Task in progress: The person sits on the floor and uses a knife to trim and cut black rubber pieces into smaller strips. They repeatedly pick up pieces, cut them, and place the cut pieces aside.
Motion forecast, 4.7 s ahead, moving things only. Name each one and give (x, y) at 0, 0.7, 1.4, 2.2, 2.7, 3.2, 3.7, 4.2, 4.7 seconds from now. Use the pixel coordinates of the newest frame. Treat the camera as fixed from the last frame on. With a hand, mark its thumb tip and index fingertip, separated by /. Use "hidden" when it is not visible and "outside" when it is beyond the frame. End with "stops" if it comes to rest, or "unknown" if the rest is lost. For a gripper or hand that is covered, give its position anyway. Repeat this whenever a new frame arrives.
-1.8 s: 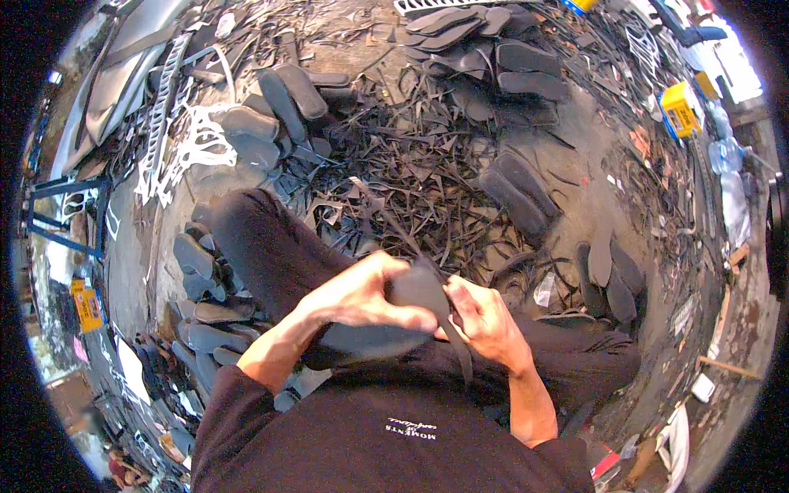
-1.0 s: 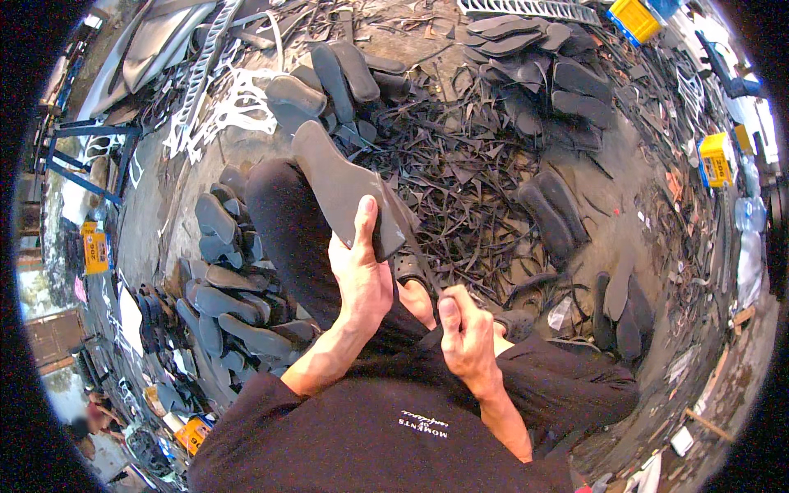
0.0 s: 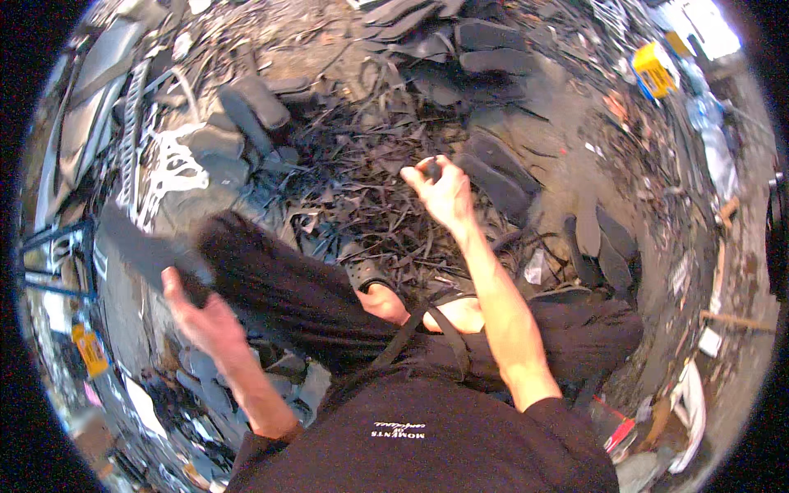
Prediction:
long knife with black handle: (430, 169) (484, 121) (429, 131) (430, 228) (413, 209) (402, 174) (403, 162) (394, 156) (402, 188)
black rubber sole: (150, 253) (177, 281) stops
black rubber sole: (493, 182) (478, 129) (351, 180) (387, 191) (386, 192) (386, 186) (387, 188) (366, 211) (376, 294)
black rubber sole: (508, 165) (500, 116) (404, 192) (428, 184) (427, 186) (430, 183) (432, 188) (455, 212) (455, 212)
left hand: (173, 285)/(174, 270) (274, 200)/(266, 182) (384, 226)/(365, 191) (406, 193)/(371, 189) (400, 193)/(382, 188) (405, 188)/(383, 185) (406, 191)/(380, 187) (371, 225)/(356, 200) (362, 210)/(372, 213)
right hand: (405, 171)/(425, 165) (499, 164)/(510, 166) (436, 204)/(447, 205) (433, 270)/(440, 269) (419, 249)/(429, 242) (398, 225)/(411, 208) (398, 205)/(408, 198) (394, 183)/(387, 200) (418, 259)/(414, 256)

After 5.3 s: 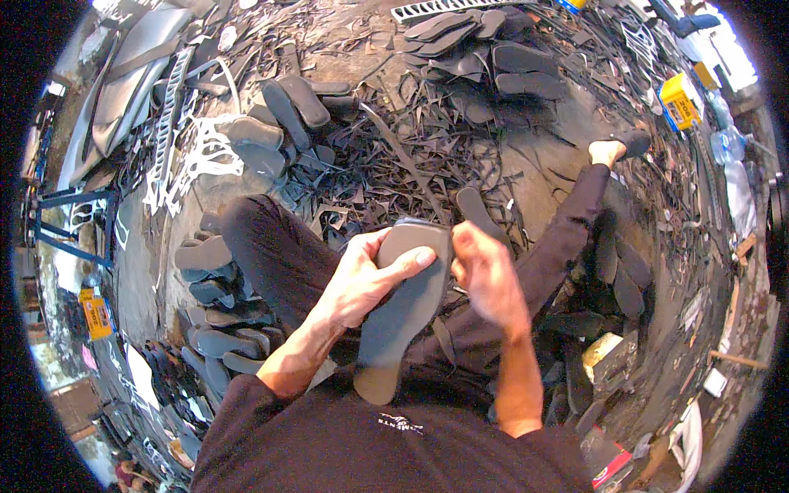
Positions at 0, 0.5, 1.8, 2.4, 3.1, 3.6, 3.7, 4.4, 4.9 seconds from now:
long knife with black handle: (417, 182) (437, 251) (340, 181) (408, 276) (369, 200) (395, 248) (389, 243) (426, 181) (397, 254)
black rubber sole: (401, 308) (418, 314) (310, 217) (354, 286) (353, 306) (364, 312) (369, 311) (277, 200) (304, 209)
left hand: (427, 250)/(427, 245) (461, 309)/(458, 290) (342, 252)/(347, 247) (342, 214)/(363, 225) (349, 229)/(376, 240) (379, 253)/(399, 264) (378, 256)/(400, 267) (325, 209)/(326, 202) (330, 207)/(348, 198)
right hand: (466, 235)/(454, 252) (504, 294)/(508, 306) (367, 223)/(370, 228) (449, 317)/(442, 318) (419, 252)/(417, 271) (456, 284)/(474, 292) (457, 276)/(478, 282) (462, 236)/(454, 262) (416, 296)/(427, 284)

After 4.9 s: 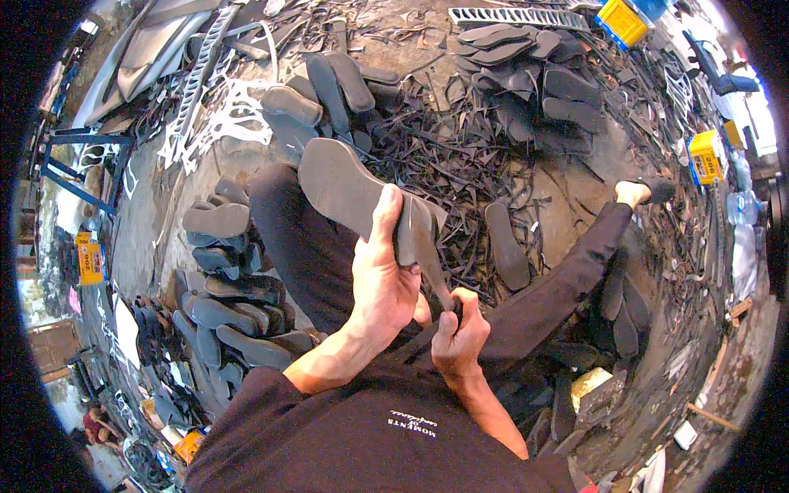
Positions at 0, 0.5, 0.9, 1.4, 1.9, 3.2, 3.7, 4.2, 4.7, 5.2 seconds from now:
long knife with black handle: (428, 259) (382, 257) (510, 189) (527, 216) (522, 213) (454, 270) (454, 250) (575, 167) (430, 219) (402, 250)
black rubber sole: (361, 200) (345, 226) (194, 202) (224, 213) (220, 227) stops
black rubber sole: (507, 245) (507, 245) (506, 231) (524, 230) (435, 232) (418, 315) (439, 331) (446, 210) (363, 171) (354, 206)
left hand: (376, 200)/(393, 193) (363, 253)/(375, 255) (218, 214)/(216, 212) (239, 227)/(207, 220) (437, 217)/(434, 209) (428, 237)/(442, 250) (467, 301)/(472, 288) (369, 163)/(378, 167) (389, 209)/(391, 198) (371, 235)/(378, 232)
right hand: (441, 305)/(452, 294) (415, 287)/(418, 305) (485, 237)/(513, 223) (511, 234)/(539, 220) (522, 258)/(483, 254) (470, 321)/(471, 317) (519, 309)/(529, 313) (594, 205)/(561, 257) (449, 283)/(449, 289) (431, 293)/(433, 299)

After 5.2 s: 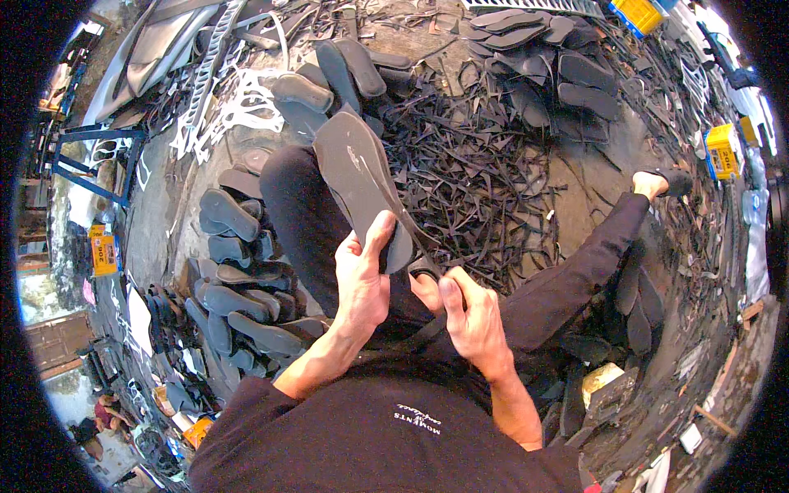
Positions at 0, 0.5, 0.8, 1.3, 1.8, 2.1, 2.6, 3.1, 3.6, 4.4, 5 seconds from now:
long knife with black handle: (413, 234) (394, 110) (457, 139) (477, 232) (470, 233) (511, 185) (429, 236) (381, 168) (497, 161) (582, 150) (592, 113)
black rubber sole: (361, 187) (386, 203) (405, 226) (434, 263) (415, 274) (438, 278) (358, 177) (357, 194) (433, 242) (222, 239) hidden
left hand: (380, 218)/(388, 216) (405, 245)/(415, 244) (407, 210)/(404, 191) (450, 192)/(448, 198) (459, 265)/(452, 246) (460, 267)/(455, 250) (380, 184)/(384, 183) (378, 223)/(381, 221) (407, 248)/(404, 218) (233, 234)/(240, 244) (240, 206)/(244, 195)
right hand: (442, 279)/(444, 286) (412, 141)/(414, 174) (427, 228)/(434, 213) (485, 267)/(474, 276) (504, 286)/(499, 304) (530, 241)/(497, 272) (456, 288)/(457, 294) (407, 188)/(406, 218) (456, 227)/(450, 221) (556, 172)/(556, 175) (567, 93)/(575, 116)

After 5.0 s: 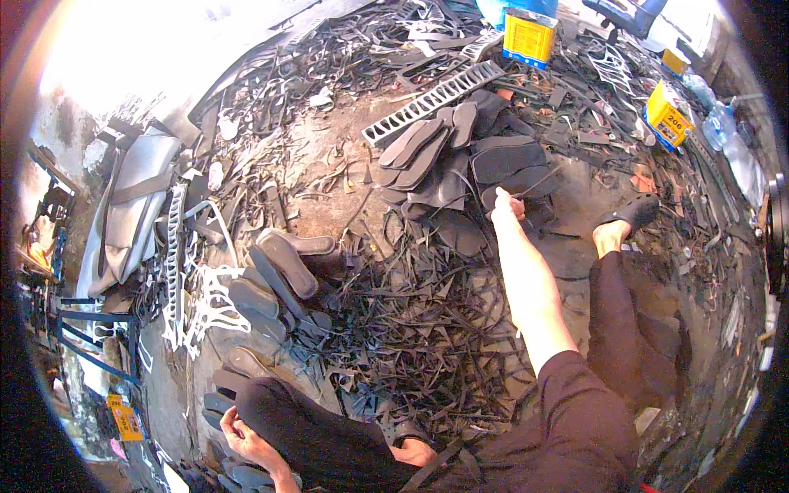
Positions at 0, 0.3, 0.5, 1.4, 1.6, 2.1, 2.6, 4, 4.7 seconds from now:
long knife with black handle: (528, 191) (518, 208) (527, 240) (373, 414) (403, 428) (373, 406) hidden (473, 350) (479, 357)
black rubber sole: (508, 160) (486, 182) (488, 238) (265, 445) (263, 458) (263, 482) outside outside (387, 491)
black rubber sole: (518, 185) (510, 198) (514, 248) (314, 378) (310, 388) (334, 409) (346, 424) (408, 379) (408, 379)
left hand: (234, 420)/(234, 409) (228, 426)/(227, 414) (229, 415)/(223, 410) (309, 405)/(270, 382) (308, 415)/(272, 391) (331, 436)/(287, 405) (338, 445)/(294, 412) (384, 425)/(417, 410) (418, 442)/(424, 439)
right hand: (495, 186)/(514, 202) (487, 209)/(498, 213) (496, 272)/(513, 264) (405, 465)/(413, 447) (424, 470)/(432, 457) (394, 438)/(386, 421) (344, 406)/(344, 380) (442, 409)/(447, 400) (445, 414)/(453, 405)

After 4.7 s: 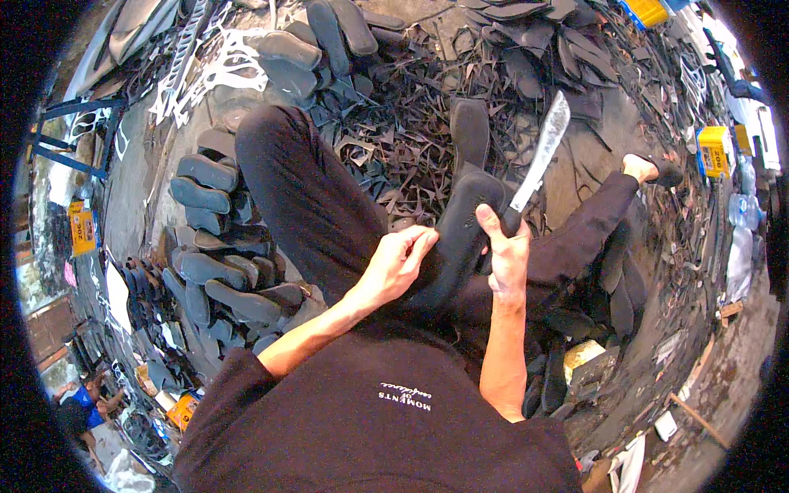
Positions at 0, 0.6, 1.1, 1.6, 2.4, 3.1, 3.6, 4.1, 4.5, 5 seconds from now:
long knife with black handle: (538, 163) (559, 187) (566, 185) (579, 188) (573, 181) (498, 186) (458, 235) (464, 198) (455, 171) (480, 156)
black rubber sole: (454, 244) (467, 252) (471, 253) (481, 243) (477, 243) (408, 245) (423, 267) (429, 280) (452, 276) (355, 121)
left hand: (434, 237)/(435, 240) (433, 269)/(437, 255) (438, 260)/(448, 261) (434, 257)/(440, 260) (448, 229)/(453, 237) (403, 144)/(413, 159) (431, 181)/(448, 201) (452, 221)/(461, 232) (497, 214)/(492, 225) (398, 141)/(398, 138)
right hand: (482, 208)/(484, 207) (505, 222)/(508, 214) (515, 216)/(514, 205) (525, 211)/(527, 202) (513, 214)/(523, 201) (506, 225)/(497, 218) (473, 285)/(484, 272) (531, 248)/(534, 258) (511, 182)/(503, 202) (485, 220)/(480, 215)

